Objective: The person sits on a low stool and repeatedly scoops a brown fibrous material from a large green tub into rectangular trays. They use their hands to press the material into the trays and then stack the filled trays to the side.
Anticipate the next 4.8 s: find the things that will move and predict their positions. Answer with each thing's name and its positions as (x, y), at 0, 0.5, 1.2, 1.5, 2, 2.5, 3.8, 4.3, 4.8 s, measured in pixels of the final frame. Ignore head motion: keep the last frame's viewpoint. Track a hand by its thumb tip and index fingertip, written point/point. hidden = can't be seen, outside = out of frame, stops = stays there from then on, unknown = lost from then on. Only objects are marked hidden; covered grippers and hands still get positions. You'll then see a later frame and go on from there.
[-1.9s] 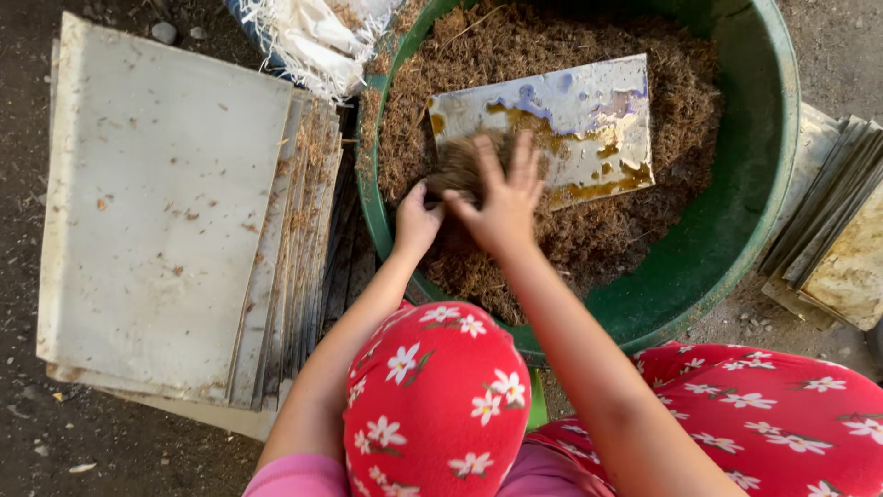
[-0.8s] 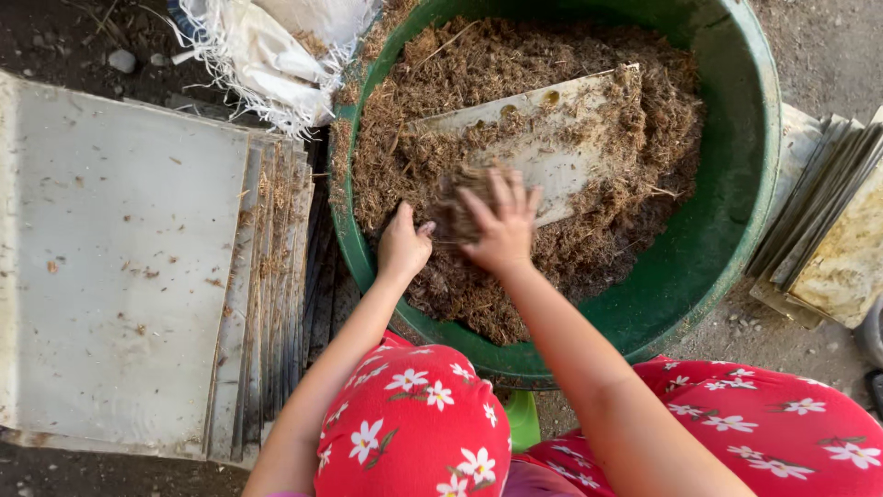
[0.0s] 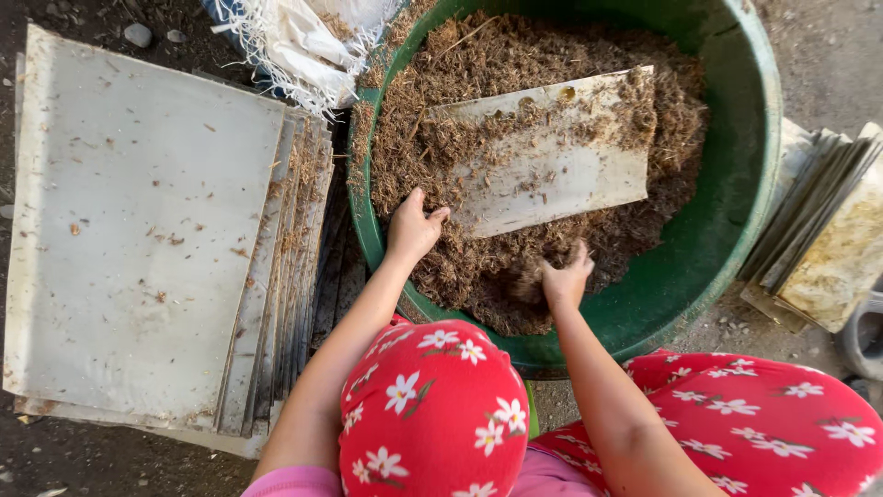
pale rectangular metal tray with brown stains: (538, 152) (538, 149) (529, 161) (547, 147) (535, 160) (548, 151) (552, 146) (557, 159) (544, 157)
clump of brown fibrous material: (538, 280) (494, 188) (607, 82) (461, 122) (646, 135) (485, 191) (494, 182) (492, 53) (527, 167)
left hand: (446, 210)/(419, 187) (439, 215)/(430, 191) (443, 214)/(418, 198) (432, 214)/(411, 194) (433, 203)/(414, 191) (439, 192)/(421, 180) (455, 206)/(447, 195) (446, 219)/(427, 204) (441, 221)/(415, 206)
right hand: (542, 260)/(583, 240) (480, 208)/(502, 167) (589, 73)/(605, 61) (429, 143)/(427, 99) (620, 130)/(628, 112) (463, 215)/(468, 179) (464, 216)/(469, 167) (464, 74)/(469, 51) (505, 200)/(508, 176)

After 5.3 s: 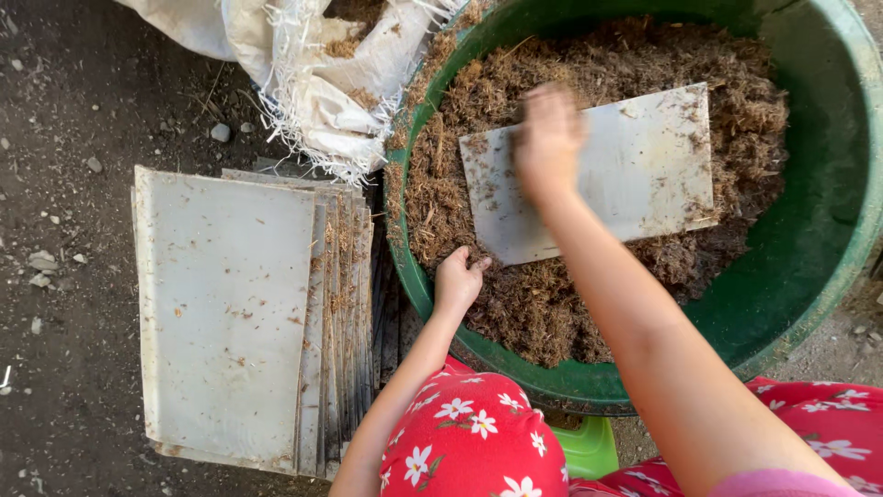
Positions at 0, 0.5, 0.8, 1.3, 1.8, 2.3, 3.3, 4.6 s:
pale rectangular metal tray with brown stains: (590, 173) (578, 162) (571, 163) (592, 126) (563, 177) (541, 166) (556, 162) (545, 182)
clump of brown fibrous material: (545, 117) (599, 239) hidden hidden hidden hidden (496, 205) (674, 154)
left hand: (488, 260)/(470, 251) (483, 245)/(461, 225) (458, 171)/(436, 150) (486, 97)/(483, 87) (452, 191)/(483, 194) (421, 211)/(412, 193) (462, 244)/(457, 234) (469, 254)/(442, 248)
right hand: (530, 130)/(540, 87) (588, 269)/(569, 231) (562, 273)/(600, 247) (500, 328)/(512, 282) (495, 326)/(508, 280) (520, 342)/(518, 300) (457, 248)/(454, 206) (638, 154)/(670, 109)

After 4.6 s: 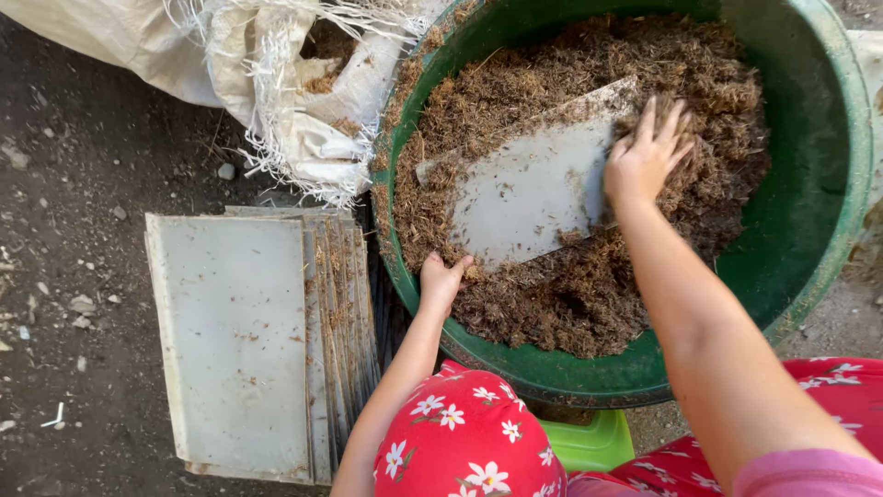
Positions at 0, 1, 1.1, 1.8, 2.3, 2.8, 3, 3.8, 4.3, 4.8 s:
pale rectangular metal tray with brown stains: (538, 179) (562, 168) (567, 167) (560, 173) (559, 175) (561, 160) (562, 160) (577, 165) (558, 164) (557, 166)
clump of brown fibrous material: (660, 138) (435, 194) (436, 178) (483, 156) (731, 133) (616, 276) (589, 227) (478, 108) (649, 181) (460, 156)
left hand: (470, 258)/(445, 255) (475, 250)/(460, 247) (474, 253)/(459, 252) (475, 257)/(454, 262) (476, 257)/(455, 267) (486, 232)/(467, 235) (491, 232)/(476, 226) (487, 256)/(477, 241) (484, 256)/(472, 253) (473, 260)/(462, 250)
right hand: (623, 142)/(649, 94) (437, 212)/(414, 176) (429, 198)/(401, 164) (479, 169)/(468, 126) (683, 160)/(694, 117) (631, 250)/(645, 211) (595, 230)/(607, 175) (461, 141)/(456, 112) (613, 175)/(632, 137) (448, 184)/(438, 157)

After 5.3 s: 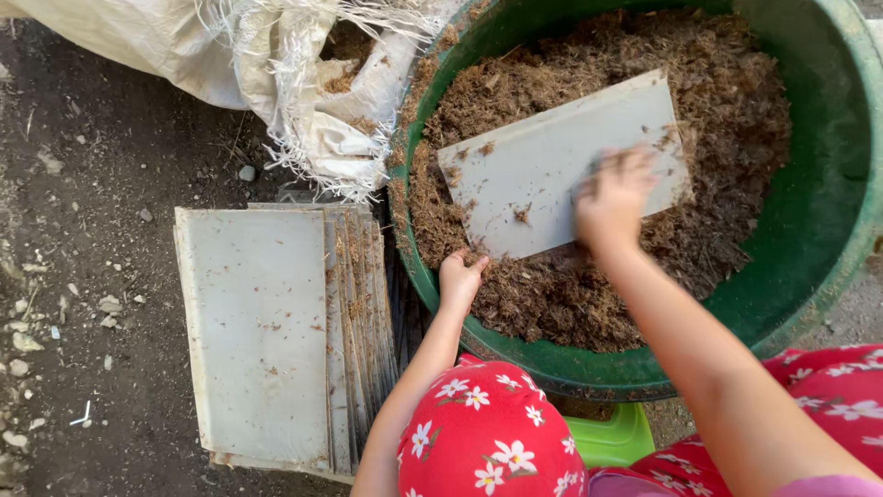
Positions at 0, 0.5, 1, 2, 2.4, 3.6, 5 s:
pale rectangular metal tray with brown stains: (566, 166) (554, 167) (559, 156) (570, 158) (565, 165) (562, 161) (504, 151)
clump of brown fibrous material: (614, 177) (652, 128) (638, 257) (524, 171) (613, 127) hidden hidden
left hand: (487, 258)/(471, 246) (479, 256)/(456, 246) (485, 246)/(476, 232) (472, 251)/(466, 226) (473, 255)/(453, 238) (447, 207)/(439, 187) (421, 128)/(431, 109)
right hand: (589, 180)/(604, 150) (620, 130)/(630, 102) (606, 263)/(639, 238) (474, 215)/(484, 174) (576, 147)/(574, 121) (666, 196)/(689, 167) (753, 97)/(761, 49)

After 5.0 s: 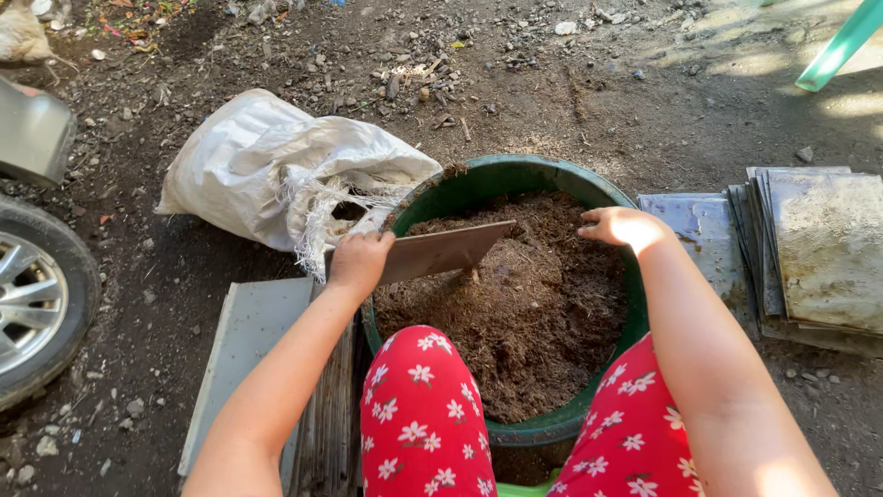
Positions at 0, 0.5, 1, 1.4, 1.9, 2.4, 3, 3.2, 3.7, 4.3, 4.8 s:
pale rectangular metal tray with brown stains: (421, 254) (387, 285) (210, 329) outside outside stops
bluish rectangular metal tray with brown stains: (697, 255) (697, 255) (697, 255) (697, 255) (697, 255) (697, 255) (697, 255) (697, 255) (697, 255) (683, 235) (688, 239)
left hand: (380, 248)/(386, 239) (343, 278)/(344, 276) (122, 428)/(119, 414) outside outside (205, 457)/(157, 469) (441, 353)/(434, 322) (437, 353)/(430, 323) (427, 360)/(421, 330) stops
right hand: (575, 234)/(580, 214) (559, 245)/(562, 222) (583, 252)/(581, 231) unknown

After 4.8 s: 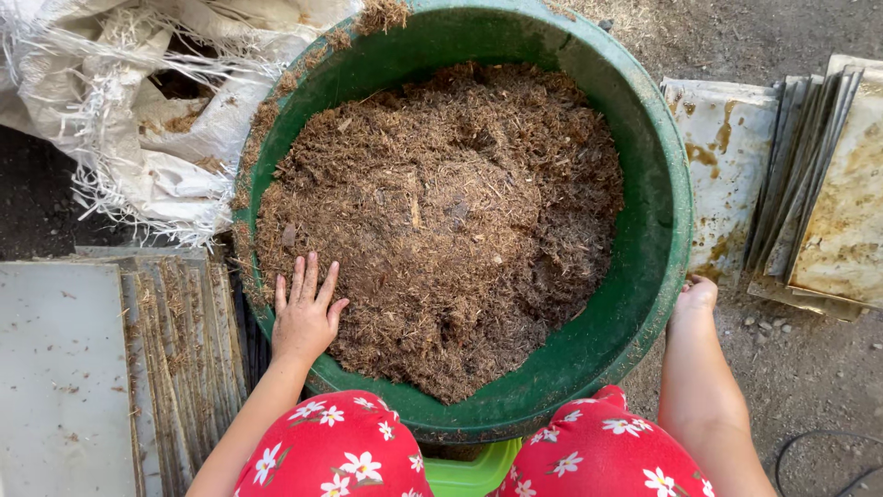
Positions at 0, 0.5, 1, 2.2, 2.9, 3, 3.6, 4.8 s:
bluish rectangular metal tray with brown stains: (715, 177) (713, 181) (737, 150) (416, 182) (341, 234) (349, 233) (338, 232) (381, 208)
clump of brown fibrous material: hidden hidden hidden hidden (486, 311) (465, 320) (472, 301) (545, 185)
left hand: (345, 300)/(335, 263) (343, 302)/(334, 264) (349, 297)/(339, 259) (351, 274)/(306, 240) (354, 274)/(314, 237) (353, 272)/(313, 236) (356, 275)/(321, 241) (356, 270)/(341, 247)
right hand: (695, 262)/(682, 257) (701, 252)/(685, 246) (730, 214)/(712, 202) (573, 101)/(568, 103) (456, 321)/(492, 291) (433, 346)/(476, 303) (457, 320)/(462, 301) (519, 190)/(545, 171)

